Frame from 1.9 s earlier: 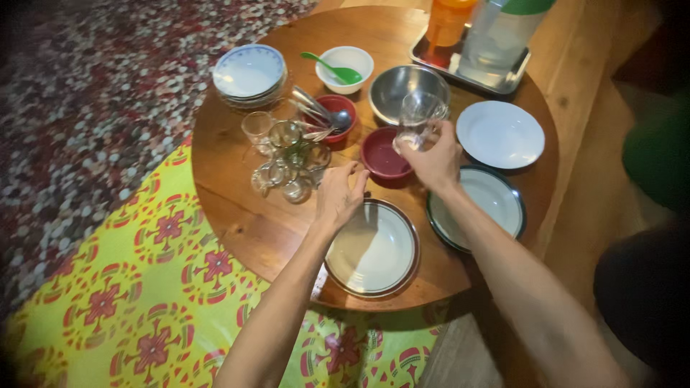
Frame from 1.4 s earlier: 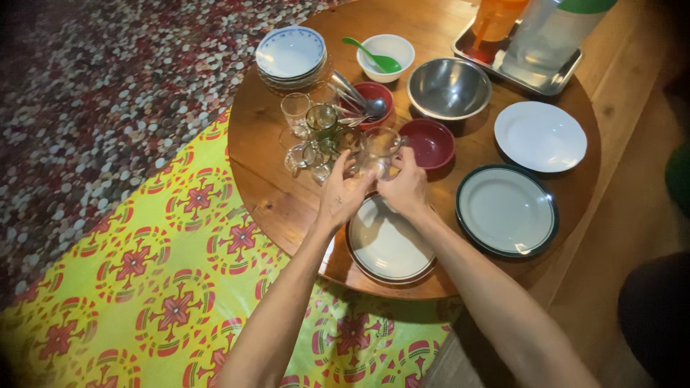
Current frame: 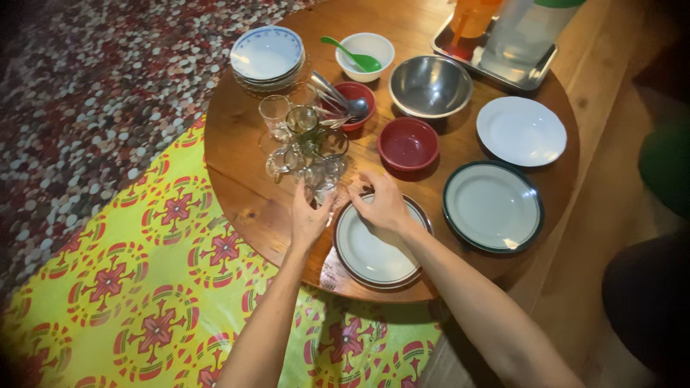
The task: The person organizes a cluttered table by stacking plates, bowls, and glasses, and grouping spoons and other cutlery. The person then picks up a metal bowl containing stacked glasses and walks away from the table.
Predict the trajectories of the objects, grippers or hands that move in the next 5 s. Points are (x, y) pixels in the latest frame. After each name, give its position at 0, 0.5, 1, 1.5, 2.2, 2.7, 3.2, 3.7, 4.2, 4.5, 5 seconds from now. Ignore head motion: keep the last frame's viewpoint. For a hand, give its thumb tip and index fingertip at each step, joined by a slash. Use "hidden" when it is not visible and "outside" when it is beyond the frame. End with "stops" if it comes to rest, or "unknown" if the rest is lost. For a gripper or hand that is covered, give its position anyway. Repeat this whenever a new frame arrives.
white plate: (521, 131) (521, 131) (521, 131) (517, 119) (547, 114) (496, 150) (494, 158) stops
green-rimmed plate: (493, 207) (493, 207) (493, 207) (486, 196) (485, 171) (485, 172) (491, 167) stops
left hand: (334, 192)/(311, 174) (364, 181)/(346, 162) (455, 172)/(448, 157) (444, 176)/(439, 179) (443, 172)/(442, 174) (440, 153)/(431, 159) (456, 166)/(450, 171) (455, 166)/(453, 162) stops
right hand: (353, 192)/(361, 174) (411, 164)/(416, 152) (527, 147)/(535, 145) (533, 148)/(528, 155) (569, 147)/(561, 153) (530, 171)/(524, 176) (530, 174)/(522, 181) (528, 176)/(524, 179) (531, 178)/(529, 170) (531, 179)/(531, 180) (532, 163)/(535, 166)

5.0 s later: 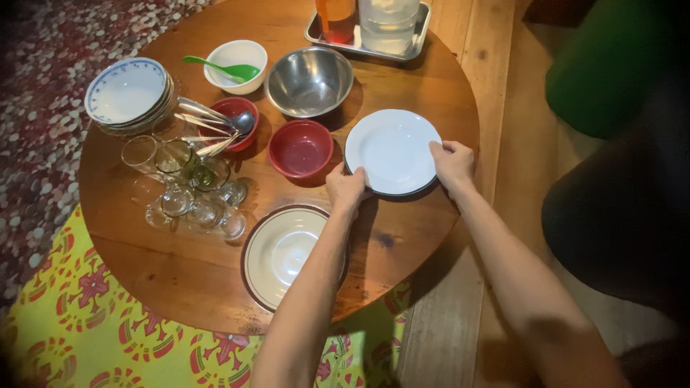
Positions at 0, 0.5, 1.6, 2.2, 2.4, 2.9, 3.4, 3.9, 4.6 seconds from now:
white plate: (394, 151) (392, 154) (318, 232) (301, 260) (297, 262) (292, 264) (302, 263) (289, 262) (73, 236)
green-rimmed plate: (394, 155) (392, 158) (322, 233) (307, 261) (303, 263) (299, 264) (307, 263) (298, 263) (101, 241)
brown-rimmed cream plate: (294, 259) (294, 259) (294, 259) (294, 259) (294, 259) (297, 268) (305, 267) (295, 269) (98, 246)
left hand: (361, 170)/(361, 163) (354, 172)/(356, 159) (273, 243)/(283, 233) (257, 267)/(265, 256) (255, 269)/(262, 259) (248, 271)/(256, 261) (270, 263)/(266, 255) (244, 272)/(246, 258) outside/(19, 244)
right hand: (432, 144)/(438, 145) (439, 152)/(440, 153) (370, 239)/(375, 233) (349, 271)/(356, 261) (345, 272)/(353, 262) (341, 276)/(353, 263) (337, 266)/(352, 257) (333, 261)/(350, 249) (148, 233)/(184, 208)

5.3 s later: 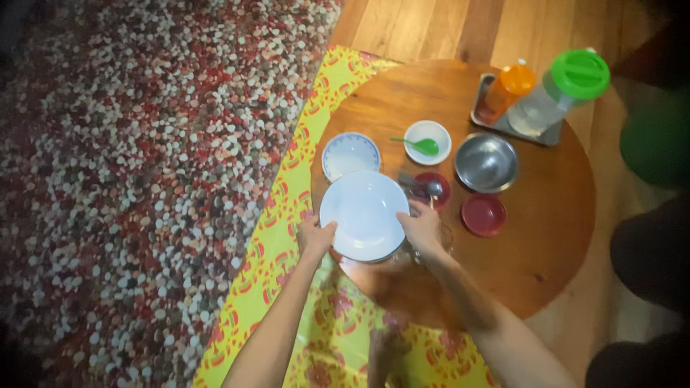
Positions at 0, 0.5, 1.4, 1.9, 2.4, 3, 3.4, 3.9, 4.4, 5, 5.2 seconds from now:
white plate: (364, 214) (350, 179) (355, 167) stops
green-rimmed plate: (364, 218) (350, 181) hidden hidden hidden hidden hidden hidden hidden hidden hidden
left hand: (334, 224)/(329, 219) (324, 184)/(318, 181) (333, 164)/(333, 159) (331, 165)/(326, 159) (338, 167)/(332, 157) (396, 208)/(389, 200) (435, 245)/(428, 238) (460, 258)/(447, 250) (471, 276)/(441, 259) (453, 279)/(432, 260) (453, 281)/(433, 263)
right hand: (399, 214)/(402, 202) (380, 180)/(384, 174) (378, 175)/(383, 170) (377, 178)/(384, 175) (396, 181)/(404, 174) (451, 201)/(457, 191) (489, 223)/(493, 212) (497, 230)/(497, 217) (460, 252)/(451, 230) (451, 258)/(435, 230) (453, 259)/(433, 235)

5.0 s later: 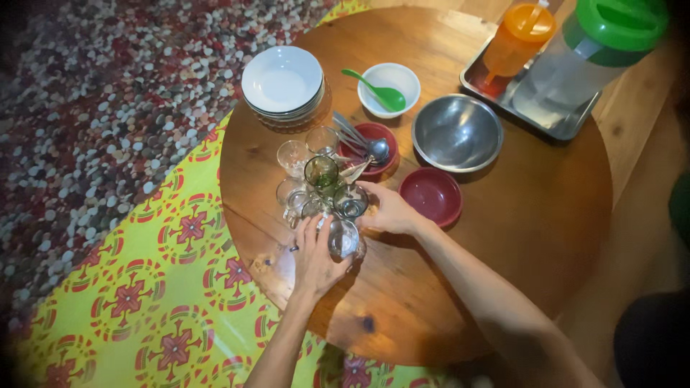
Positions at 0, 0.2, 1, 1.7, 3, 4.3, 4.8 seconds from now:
clear drinking glass: (345, 239) (345, 242) (388, 207) (442, 119) (443, 110) (443, 110) hidden
dark-rimmed clear glass: (351, 202) (351, 204) (420, 160) (482, 114) (476, 114) (472, 111) hidden
left hand: (351, 255)/(329, 217) (350, 257)/(329, 221) (403, 224)/(376, 184) (457, 135)/(428, 101) (458, 118)/(423, 103) (457, 110)/(424, 107) (404, 122)/(393, 123)
right hand: (356, 224)/(353, 184) (358, 226)/(347, 188) (420, 176)/(427, 143) (477, 124)/(494, 104) (465, 115)/(493, 99) (470, 113)/(486, 91) (427, 116)/(437, 98)

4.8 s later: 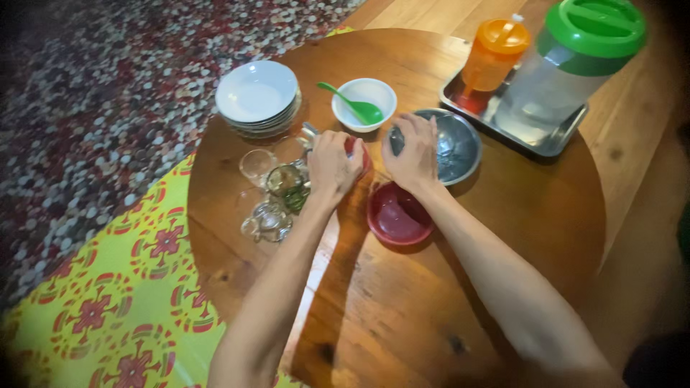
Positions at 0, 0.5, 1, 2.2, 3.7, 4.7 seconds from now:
clear glass tumbler: (261, 169) (261, 169) (258, 175) (319, 146) (441, 164) hidden
small clear glass: (270, 219) (258, 214) (248, 210) (285, 176) (411, 168) hidden
left hand: (360, 144)/(351, 145) (271, 181)/(263, 177) (255, 212)/(243, 192) (300, 169)/(290, 156) (427, 185)/(425, 170) (378, 185)/(373, 168)
right hand: (385, 139)/(394, 121) (303, 191)/(310, 178) (255, 186)/(268, 153) (309, 142)/(338, 116) (447, 150)/(467, 164) (387, 148)/(402, 133)

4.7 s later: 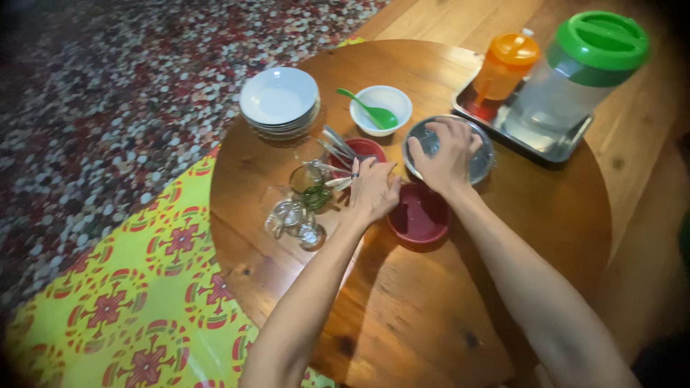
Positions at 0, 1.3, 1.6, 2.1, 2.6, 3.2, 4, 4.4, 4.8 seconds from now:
clear drinking glass: (307, 233) (305, 224) (315, 217) (398, 170) (441, 151) (458, 157) (451, 156) hidden hidden
small clear glass: (288, 214) (286, 213) (291, 203) (373, 170) (425, 168) (432, 162) (425, 161) hidden hidden
left hand: (400, 179)/(395, 163) (285, 202)/(284, 188) (291, 194)/(291, 183) (378, 173)/(383, 156) (438, 177)/(423, 144) (440, 177)/(423, 145) (423, 168)/(405, 152) (365, 177)/(368, 193) (356, 173)/(362, 182)
right hand: (411, 142)/(426, 129) (297, 242)/(315, 219) (311, 239)/(318, 218) (394, 175)/(411, 156) (436, 156)/(458, 155) (460, 149)/(473, 139) (457, 155)/(474, 141) (434, 176)/(440, 159) (436, 192)/(440, 186)

